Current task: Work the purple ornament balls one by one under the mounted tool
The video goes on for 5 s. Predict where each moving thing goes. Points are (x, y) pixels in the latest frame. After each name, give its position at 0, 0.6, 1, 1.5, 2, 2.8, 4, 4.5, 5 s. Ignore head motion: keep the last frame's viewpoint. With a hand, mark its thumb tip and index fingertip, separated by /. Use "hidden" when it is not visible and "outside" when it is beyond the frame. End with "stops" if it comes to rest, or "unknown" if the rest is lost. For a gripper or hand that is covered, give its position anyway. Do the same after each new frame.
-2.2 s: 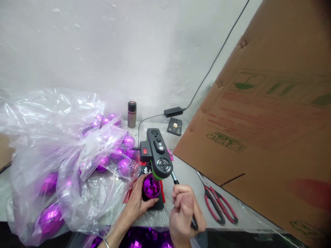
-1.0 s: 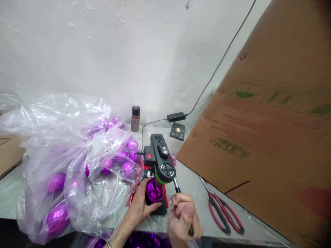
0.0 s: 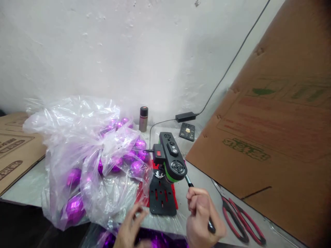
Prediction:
purple faceted ornament ball: (137, 168) (139, 172) (121, 176) (151, 197) (159, 190) (154, 188) (161, 194) (162, 190) (163, 191)
drill press lever with black grip: (200, 204) (196, 203) (199, 203) (200, 203) (200, 203) (205, 197) (205, 198) (204, 200) (200, 204)
left hand: (143, 226)/(145, 208) (148, 178)/(144, 159) (114, 168)/(119, 169) (152, 198)/(143, 185) (162, 199)/(157, 177) (159, 192)/(152, 175) (164, 202)/(155, 181) (167, 198)/(159, 177) (167, 199)/(159, 178)
right hand: (199, 195)/(190, 213) (198, 197)/(188, 213) (198, 196)/(190, 214) (199, 195)/(189, 212) (199, 195)/(190, 213) (204, 183)/(197, 207) (204, 185)/(196, 207) (205, 186)/(196, 210) (199, 198)/(189, 212)

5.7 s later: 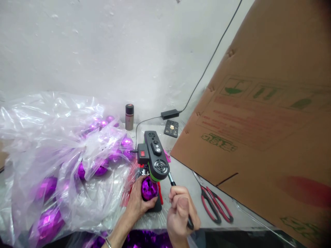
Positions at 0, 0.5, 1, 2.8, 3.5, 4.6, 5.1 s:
purple faceted ornament ball: (101, 167) (101, 167) (101, 167) (100, 171) (138, 206) (134, 187) (145, 188)
drill press lever with black grip: (180, 200) (180, 201) (175, 202) (179, 199) (184, 195) stops
left hand: (153, 196)/(145, 176) (153, 197)/(146, 176) (153, 197)/(146, 176) (104, 165)/(102, 160) (130, 197)/(131, 186) (136, 191)/(134, 174) (145, 197)/(143, 175)
right hand: (180, 197)/(172, 212) (182, 197)/(171, 212) (180, 202)/(167, 214) (178, 193)/(171, 211) (182, 182)/(175, 203) (182, 186)/(177, 208) (182, 184)/(177, 206)

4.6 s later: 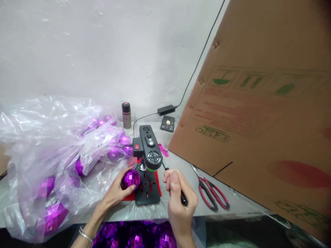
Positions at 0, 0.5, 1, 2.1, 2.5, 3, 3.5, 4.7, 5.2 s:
purple faceted ornament ball: (131, 180) (143, 181) (143, 181) (147, 182) (147, 182) (147, 181) (147, 182) hidden hidden
drill press lever with black grip: (175, 183) (175, 182) (175, 180) (174, 187) (173, 188) (173, 188) (167, 191) (173, 184) (173, 185)
left hand: (135, 185)/(133, 169) (144, 190)/(142, 170) (148, 191)/(141, 168) (151, 192)/(145, 172) (151, 192)/(145, 171) (152, 193)/(145, 171) (154, 195)/(147, 171) (136, 246)/(135, 220) (96, 178)/(99, 175)
right hand: (173, 174)/(169, 194) (172, 173)/(168, 192) (174, 167)/(167, 187) (174, 183)/(164, 196) (174, 184)/(165, 198) (174, 184)/(165, 199) (171, 189)/(161, 204) (173, 174)/(167, 195) (172, 175)/(167, 196)

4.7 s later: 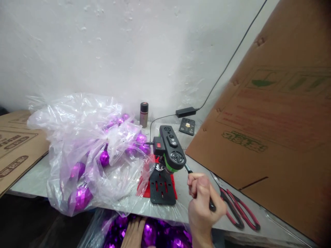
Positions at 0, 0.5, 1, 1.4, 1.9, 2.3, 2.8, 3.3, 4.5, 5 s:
purple faceted ornament ball: (104, 158) (104, 158) (121, 174) (138, 190) (158, 182) (160, 182) (153, 177) (159, 179) (158, 177) (166, 183)
left hand: (146, 243)/(146, 218) (116, 169)/(117, 167) unknown
right hand: (200, 176)/(192, 197) (199, 178)/(191, 198) (198, 179)/(191, 199) (199, 177)/(191, 199) (199, 180)/(191, 198) (202, 172)/(194, 193) (202, 171)/(194, 192) stops

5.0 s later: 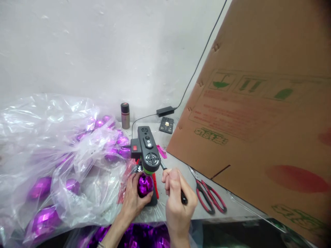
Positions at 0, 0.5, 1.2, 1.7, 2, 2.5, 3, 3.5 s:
drill press lever with black grip: (174, 183) (170, 191) (171, 192) (170, 192) (168, 193) (173, 183) (169, 189) (169, 189)
left hand: (148, 189)/(140, 172) (149, 192)/(141, 173) (150, 192)/(141, 173) (149, 192)/(141, 173) (149, 192)/(141, 173) (147, 196)/(139, 176) unknown
right hand: (171, 170)/(164, 191) (170, 186)/(161, 201) (171, 188)/(163, 203) (171, 188)/(161, 203) (170, 192)/(158, 205) (172, 173)/(165, 194) (170, 180)/(163, 199) (170, 181)/(162, 199)

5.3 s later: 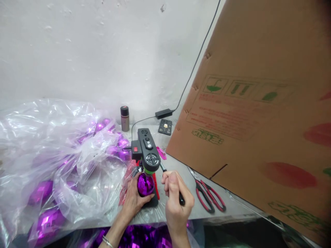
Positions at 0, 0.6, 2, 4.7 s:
right hand: (171, 174)/(164, 194) (169, 184)/(162, 197) (172, 186)/(163, 200) (172, 168)/(167, 192)

